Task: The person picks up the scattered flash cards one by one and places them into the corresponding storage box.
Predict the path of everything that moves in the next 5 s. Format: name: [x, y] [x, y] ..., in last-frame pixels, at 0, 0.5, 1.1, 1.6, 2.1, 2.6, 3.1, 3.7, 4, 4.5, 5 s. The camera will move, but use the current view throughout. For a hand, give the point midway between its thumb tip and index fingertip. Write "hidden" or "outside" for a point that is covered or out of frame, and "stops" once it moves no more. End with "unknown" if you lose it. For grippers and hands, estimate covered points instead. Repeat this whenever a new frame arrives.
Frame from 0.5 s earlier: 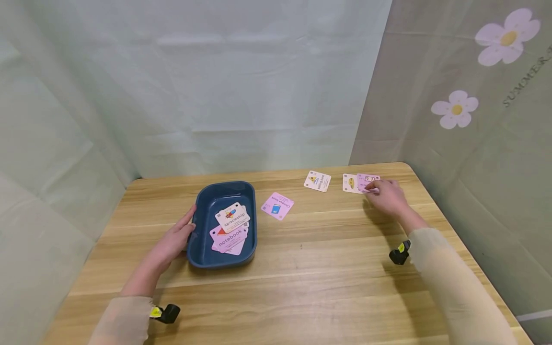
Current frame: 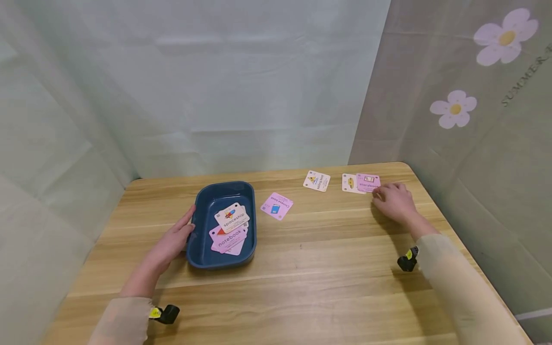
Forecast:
pink storybook flash card: [368, 183] [368, 183] [371, 187] [372, 186] [364, 192] [354, 200] [347, 208] [341, 214] stops
right hand: [365, 195] [362, 198] [363, 201] [362, 199] [353, 206] [343, 217] [337, 226] [338, 227] [345, 215] stops

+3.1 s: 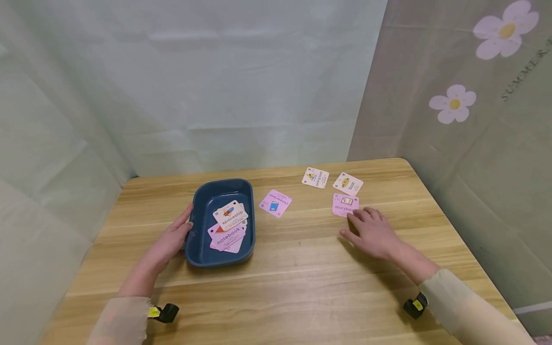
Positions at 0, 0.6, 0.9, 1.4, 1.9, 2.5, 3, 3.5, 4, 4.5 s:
right hand: [336, 224] [336, 224] [344, 212] [342, 211] [342, 212] [341, 212] [344, 210] [343, 203] stops

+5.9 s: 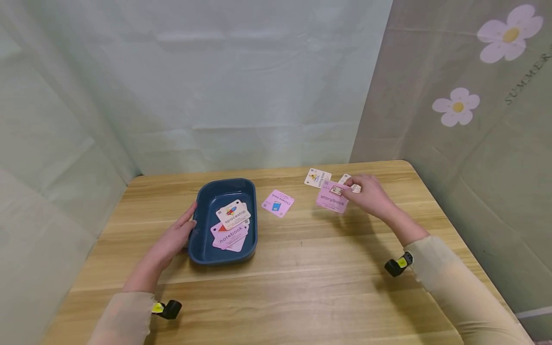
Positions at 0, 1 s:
pink storybook flash card: [334, 196] [307, 192]
right hand: [335, 192] [309, 188]

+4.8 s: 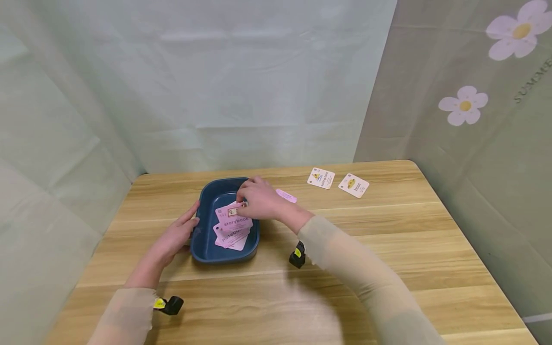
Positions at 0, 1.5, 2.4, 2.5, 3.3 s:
right hand: [230, 209] [227, 204] [236, 190] [239, 187] [265, 175]

